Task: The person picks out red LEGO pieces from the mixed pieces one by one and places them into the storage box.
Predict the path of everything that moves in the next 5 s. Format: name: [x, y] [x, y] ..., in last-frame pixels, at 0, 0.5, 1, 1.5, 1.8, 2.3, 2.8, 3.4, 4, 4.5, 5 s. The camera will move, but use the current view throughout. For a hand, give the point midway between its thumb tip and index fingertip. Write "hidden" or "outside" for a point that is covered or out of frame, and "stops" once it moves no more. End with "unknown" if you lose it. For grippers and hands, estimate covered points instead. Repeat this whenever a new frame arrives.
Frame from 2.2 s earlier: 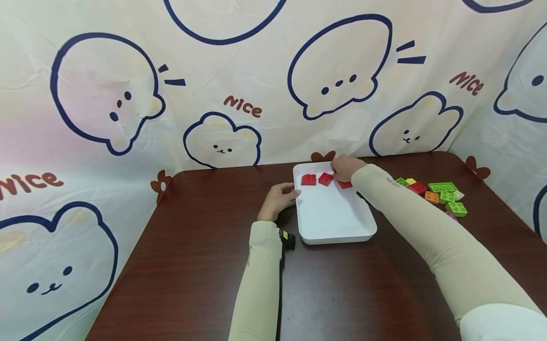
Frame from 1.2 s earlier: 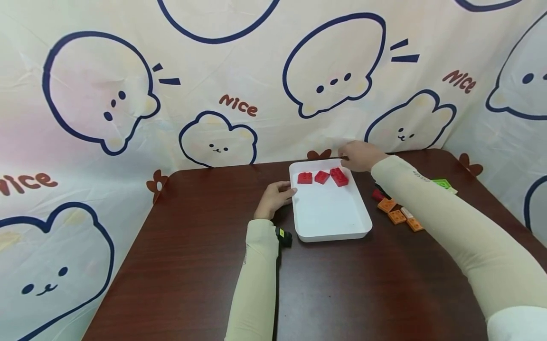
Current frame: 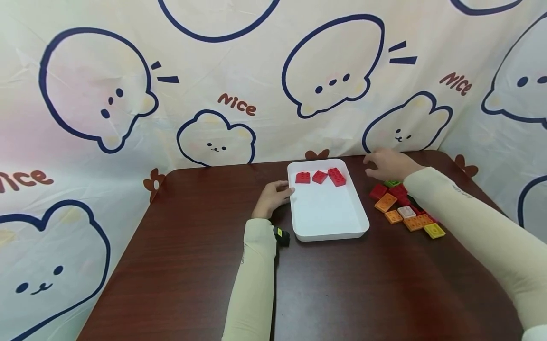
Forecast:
small red LEGO brick: [378, 191] [378, 191] [376, 190] [375, 191] [375, 191] [375, 189] [374, 185] [374, 178] [368, 173] [354, 173] [334, 177]
right hand: [360, 169] [361, 186] [363, 194] [363, 196] [363, 196] [364, 195] [364, 191] [363, 184] [357, 178] [343, 178] [322, 181]

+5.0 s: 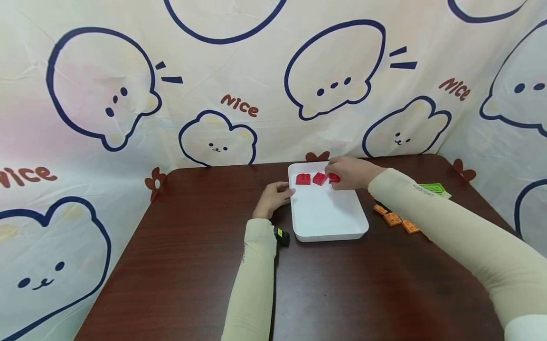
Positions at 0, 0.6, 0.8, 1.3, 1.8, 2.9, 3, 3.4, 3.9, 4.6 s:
small red LEGO brick: [334, 178] [316, 185] [311, 188] [306, 192] stops
right hand: [322, 182] [306, 190] [301, 192] [295, 197] [292, 197] [292, 199] [292, 199] [295, 194] [319, 185] [342, 180]

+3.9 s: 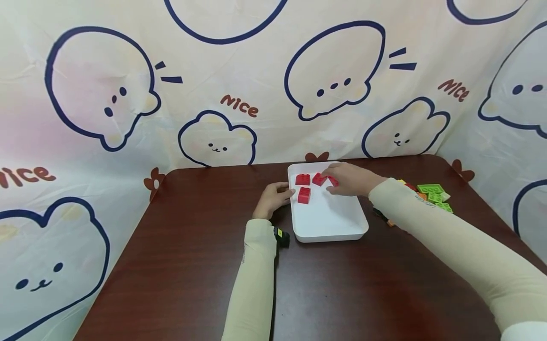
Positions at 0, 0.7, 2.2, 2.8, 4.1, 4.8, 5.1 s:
right hand: [319, 185] [342, 180] [384, 191] [386, 195] [388, 194] [388, 191] [386, 189]

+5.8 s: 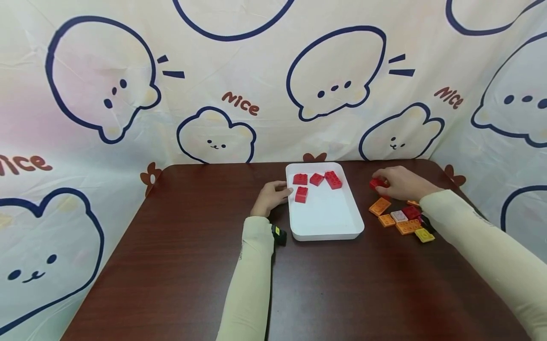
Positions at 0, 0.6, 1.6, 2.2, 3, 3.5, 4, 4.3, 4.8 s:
long red LEGO brick: [379, 184] [365, 179] [338, 179] [324, 185] [318, 192] stops
right hand: [369, 186] [356, 182] [328, 183] [314, 189] [308, 195] [308, 195] [309, 195] [311, 194] [318, 190]

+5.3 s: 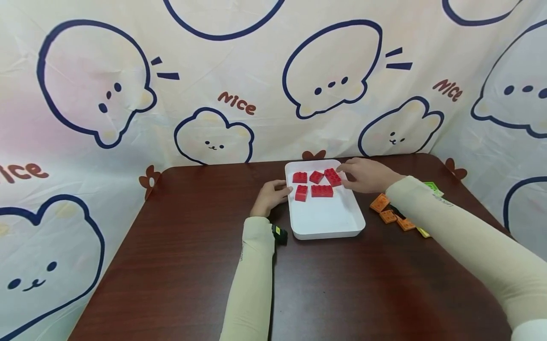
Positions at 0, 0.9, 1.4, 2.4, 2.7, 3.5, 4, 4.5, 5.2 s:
right hand: [335, 179] [376, 173] [387, 175] [393, 187] [393, 188] [393, 187] [393, 187] [391, 184] [389, 180]

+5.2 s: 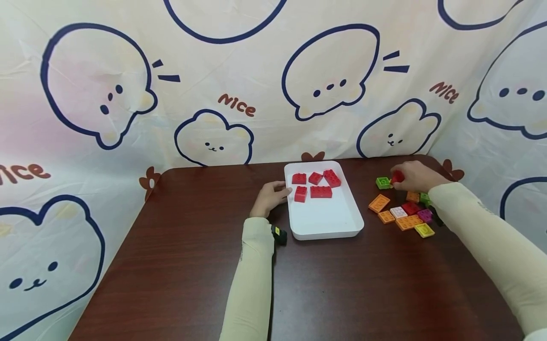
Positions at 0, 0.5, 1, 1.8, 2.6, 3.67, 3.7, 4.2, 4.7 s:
red LEGO brick: [397, 177] [386, 174] [375, 176] [355, 179] [335, 184] [309, 207] [309, 206] [307, 212] [306, 215]
right hand: [387, 181] [376, 178] [365, 179] [344, 182] [323, 190] [298, 212] [298, 213] [297, 218] [296, 221]

